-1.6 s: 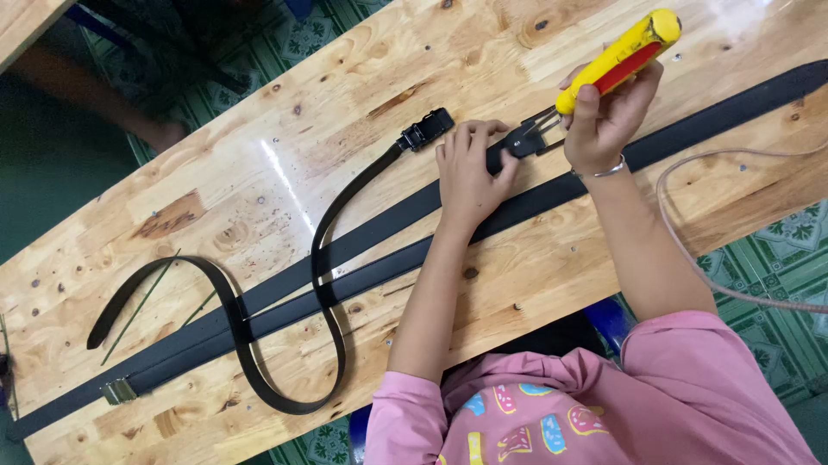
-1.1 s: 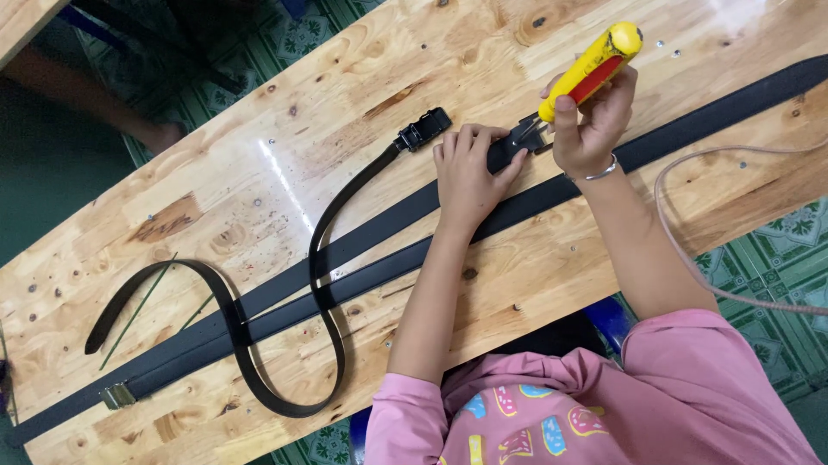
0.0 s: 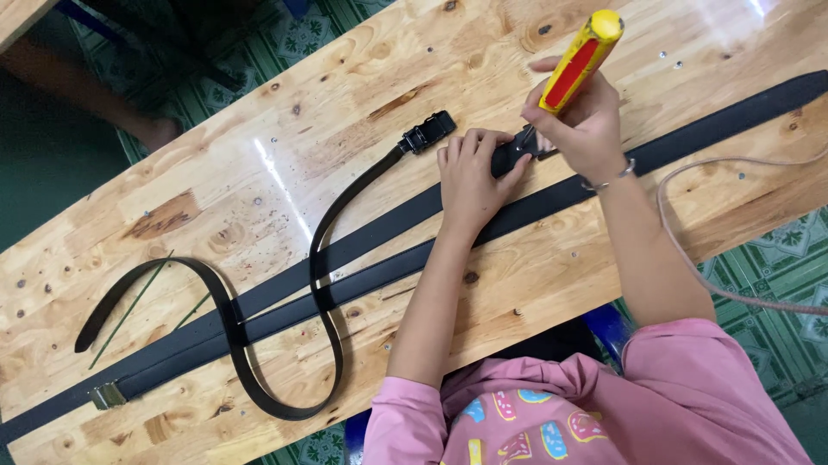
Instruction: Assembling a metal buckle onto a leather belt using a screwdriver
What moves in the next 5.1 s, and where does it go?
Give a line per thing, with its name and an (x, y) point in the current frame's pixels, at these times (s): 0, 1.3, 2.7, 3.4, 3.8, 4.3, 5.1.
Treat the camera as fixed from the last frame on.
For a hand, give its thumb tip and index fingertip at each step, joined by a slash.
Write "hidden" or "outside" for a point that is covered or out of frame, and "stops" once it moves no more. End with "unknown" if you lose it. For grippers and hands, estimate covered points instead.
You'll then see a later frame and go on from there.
yellow and red screwdriver: (573, 71) (581, 81) (583, 75) (591, 87) (590, 86) (602, 88) (587, 66)
right hand: (520, 109)/(535, 70) (562, 104)/(560, 64) (567, 103)/(574, 43) (580, 106)/(595, 56) (576, 105)/(600, 52) (567, 106)/(589, 68) (560, 100)/(572, 54)

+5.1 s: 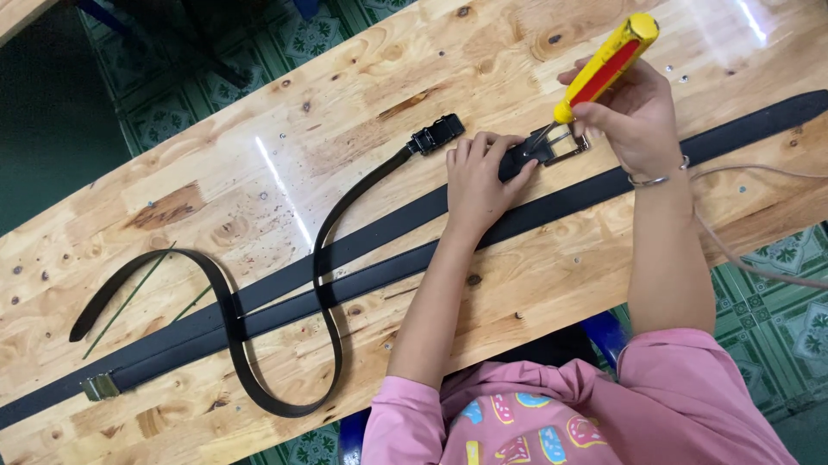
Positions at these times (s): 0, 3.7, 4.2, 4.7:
yellow and red screwdriver: (600, 75) (587, 62) (628, 63) (629, 69)
left hand: (534, 162)/(521, 139) outside/(22, 149) unknown
right hand: (572, 107)/(586, 63) (569, 92)/(587, 49) (599, 103)/(634, 58) (592, 107)/(606, 61)

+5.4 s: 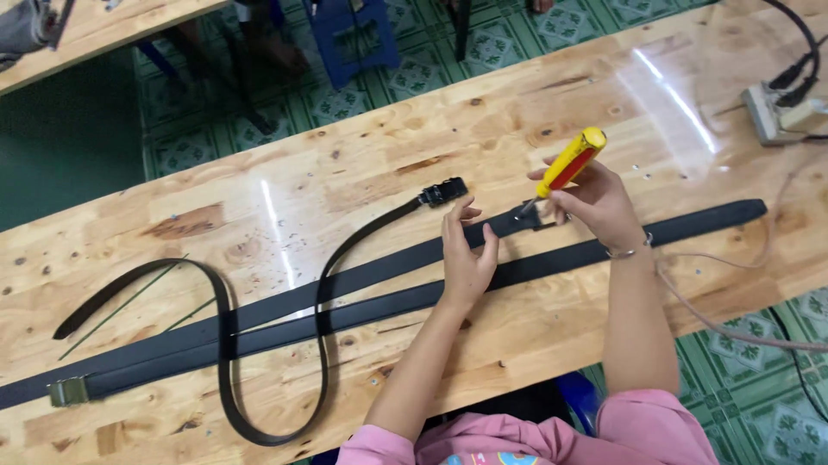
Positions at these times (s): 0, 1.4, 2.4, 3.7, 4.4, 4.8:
right hand: (549, 199)/(550, 165) (542, 209)/(539, 186) (538, 212)/(542, 188) (543, 207)/(546, 187) (537, 198)/(555, 177) (526, 188)/(547, 172)

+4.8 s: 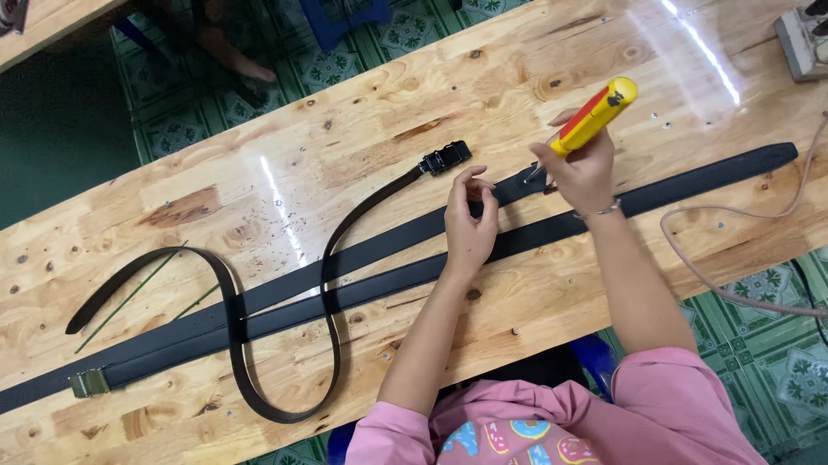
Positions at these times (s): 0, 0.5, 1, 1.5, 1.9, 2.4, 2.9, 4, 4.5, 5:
yellow and red screwdriver: (586, 124) (592, 109) (615, 90) (617, 92) (637, 84) (655, 90) (648, 104) (578, 124) (583, 123) (570, 138)
left hand: (485, 191)/(485, 168) (487, 191)/(487, 168) (531, 214)/(533, 180) (529, 215)/(533, 180) (544, 213)/(544, 176) (542, 211)/(538, 178) (527, 207)/(513, 167) (452, 185)/(416, 160) (451, 179)/(456, 158) (450, 177)/(462, 215)
right hand: (533, 143)/(556, 124) (552, 134)/(564, 124) (585, 112)/(600, 112) (587, 109)/(610, 105) (600, 101)/(619, 100) (620, 100)/(634, 95) (618, 120)/(609, 116) (549, 142)/(558, 132) (543, 135)/(565, 117) (608, 113)/(571, 102)

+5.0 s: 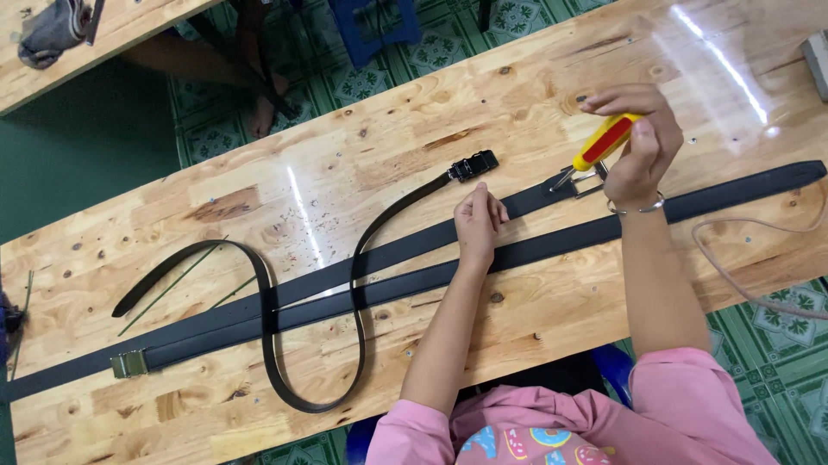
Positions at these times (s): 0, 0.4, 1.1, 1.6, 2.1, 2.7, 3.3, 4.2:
yellow and red screwdriver: (602, 145) (596, 146) (586, 146) (590, 142) (592, 147) (596, 149) (595, 148) (606, 167)
right hand: (639, 121)/(603, 112) (616, 115)/(616, 101) (584, 131)/(599, 101) (581, 124)/(596, 103) (619, 135)/(605, 100) (607, 128)/(621, 121) (616, 149)/(622, 121) (641, 155)/(636, 136)

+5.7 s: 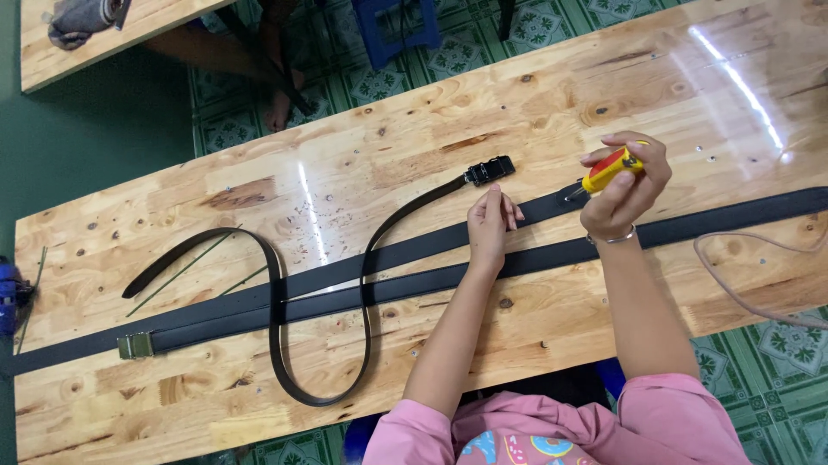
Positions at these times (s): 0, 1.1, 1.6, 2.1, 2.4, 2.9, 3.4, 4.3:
yellow and red screwdriver: (608, 171) (632, 161) (634, 152) (626, 151) (624, 155) (636, 154) (638, 155) (617, 150)
left hand: (496, 186)/(511, 212) (494, 185)/(510, 213) (494, 185)/(510, 213) (494, 183)/(510, 214) (496, 184)/(512, 212) (564, 310)/(556, 321) outside outside
right hand: (631, 172)/(634, 149) (657, 146)/(672, 122) (665, 134)/(675, 114) (641, 121)/(660, 124) (639, 126)/(656, 136) (658, 121)/(672, 131) (656, 124)/(671, 132) (631, 136)/(680, 98)

